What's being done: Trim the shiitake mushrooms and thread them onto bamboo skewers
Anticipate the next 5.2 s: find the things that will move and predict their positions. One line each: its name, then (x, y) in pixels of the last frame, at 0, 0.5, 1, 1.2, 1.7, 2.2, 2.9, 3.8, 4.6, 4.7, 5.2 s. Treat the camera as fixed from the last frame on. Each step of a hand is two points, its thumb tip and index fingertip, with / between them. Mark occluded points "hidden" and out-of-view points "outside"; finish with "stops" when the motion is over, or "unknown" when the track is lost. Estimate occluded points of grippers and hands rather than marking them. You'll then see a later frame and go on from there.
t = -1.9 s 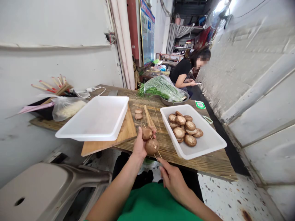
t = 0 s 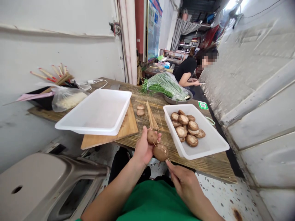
double bamboo skewer with two large shiitake mushrooms: (157, 147) (159, 147) (160, 146) (161, 146) (162, 145) (158, 140) (157, 139) (161, 133) (163, 137) stops
left hand: (146, 127)/(152, 130) (147, 127)/(153, 131) (148, 127)/(153, 130) (151, 128)/(154, 129) (154, 129)/(156, 129) (149, 124)/(153, 125) (150, 124)/(154, 123) (135, 120)/(155, 113) (149, 120)/(156, 116) stops
right hand: (172, 172)/(163, 161) (175, 173)/(165, 164) (176, 171)/(167, 164) (176, 170)/(167, 166) (174, 169)/(167, 171) (169, 163)/(166, 168) (173, 178)/(167, 183) (174, 163)/(168, 168) (172, 160)/(166, 152) (173, 162)/(165, 152) (174, 162)/(167, 152)

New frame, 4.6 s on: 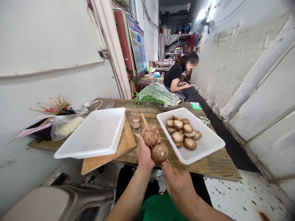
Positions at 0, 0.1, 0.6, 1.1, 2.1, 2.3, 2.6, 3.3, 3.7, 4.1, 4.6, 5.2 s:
double bamboo skewer with two large shiitake mushrooms: (156, 147) (156, 148) (157, 148) (158, 149) (160, 152) (160, 153) (160, 152) (157, 151) (160, 155) (150, 148) (147, 142) (147, 136)
left hand: (140, 134)/(147, 128) (140, 135)/(148, 129) (141, 135)/(148, 129) (142, 136)/(148, 129) (154, 139)/(151, 132) (154, 140)/(152, 134) (154, 141)/(152, 135) (150, 139)/(149, 134) (152, 141)/(152, 136) (140, 136)/(142, 132) (132, 134)/(138, 130) (134, 131)/(142, 125)
right hand: (168, 169)/(161, 163) (169, 171)/(161, 162) (170, 171)/(163, 162) (172, 172)/(165, 163) (176, 175)/(169, 174) (175, 175)/(170, 180) (174, 174)/(170, 180) (169, 174)/(166, 179) (171, 177)/(168, 181) (170, 179)/(169, 183) (166, 164)/(162, 155) (165, 155)/(159, 157)

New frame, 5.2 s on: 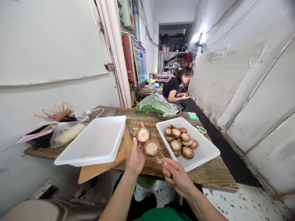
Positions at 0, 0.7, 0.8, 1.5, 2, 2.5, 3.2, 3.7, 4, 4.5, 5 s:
double bamboo skewer with two large shiitake mushrooms: (148, 142) (149, 143) (150, 143) (148, 145) (150, 146) (157, 149) (156, 148) (148, 148) stops
left hand: (137, 137)/(143, 132) (149, 135)/(149, 131) (150, 135)/(149, 131) (148, 133)/(150, 131) (150, 133)/(152, 132) (159, 137)/(159, 136) (160, 138)/(159, 137) (150, 138)/(150, 135) (151, 139)/(149, 136) stops
right hand: (164, 160)/(159, 163) (164, 164)/(159, 166) (164, 164)/(159, 166) (163, 169)/(156, 175) (164, 170)/(156, 176) (164, 170)/(156, 176) (161, 171)/(155, 175) (159, 176)/(153, 178) (158, 178)/(152, 180) stops

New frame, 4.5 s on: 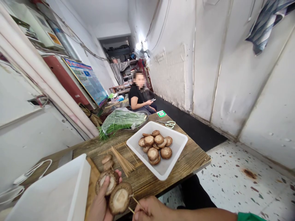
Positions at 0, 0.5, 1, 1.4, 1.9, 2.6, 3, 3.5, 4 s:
double bamboo skewer with two large shiitake mushrooms: (115, 192) (115, 191) (116, 189) (134, 150) (124, 172) (121, 179) (120, 191) (116, 185) (117, 179)
left hand: (115, 177)/(115, 171) (116, 176)/(114, 171) (115, 174)/(116, 168) (114, 173)/(116, 169) (111, 179)/(119, 172) (97, 183)/(111, 173) (74, 195)/(101, 171) (64, 199)/(93, 172) unknown
right hand: (139, 218)/outside (139, 217)/outside (136, 217)/outside (137, 173)/(135, 182) (129, 204)/(130, 213) (129, 209)/(123, 205) outside/(123, 211) (124, 220)/outside (122, 210)/(120, 212)

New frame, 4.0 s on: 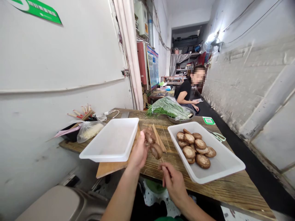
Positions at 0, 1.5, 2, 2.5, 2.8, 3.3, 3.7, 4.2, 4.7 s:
double bamboo skewer with two large shiitake mushrooms: (153, 145) (125, 131) stops
single bamboo skewer: hidden hidden hidden hidden hidden (170, 154) (180, 180) (207, 190) (281, 180)
right hand: (163, 168)/(159, 168) (208, 156)/(205, 153) (161, 149)/(160, 146) (165, 147)/(165, 149) (167, 152)/(167, 154) (171, 159)/(170, 159) (197, 213)/(194, 216) (227, 204)/(231, 216) outside/(294, 182)

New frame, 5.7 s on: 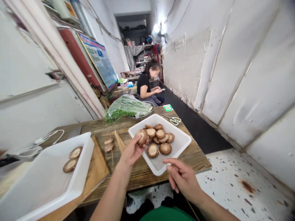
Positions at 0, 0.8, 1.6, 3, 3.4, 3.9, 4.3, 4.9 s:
single bamboo skewer: (181, 191) (137, 202) (143, 204) (147, 199) (146, 199) (147, 200) (148, 201) (145, 203)
shiitake mushroom with pale underside: (142, 137) (114, 156) (117, 158) (121, 157) (122, 157) (124, 157) (125, 157) (123, 160)
left hand: (143, 137)/(144, 135) (98, 158)/(105, 152) (114, 158)/(114, 152) (120, 157)/(120, 151) (121, 157)/(121, 152) (124, 157)/(124, 153) (125, 157)/(125, 154) (123, 160)/(123, 157)
right hand: (167, 167)/(162, 164) (124, 186)/(121, 180) (128, 187)/(124, 181) (133, 181)/(128, 177) (132, 180)/(127, 175) (134, 178)/(127, 174) (134, 176)/(127, 173) (131, 177)/(125, 175)

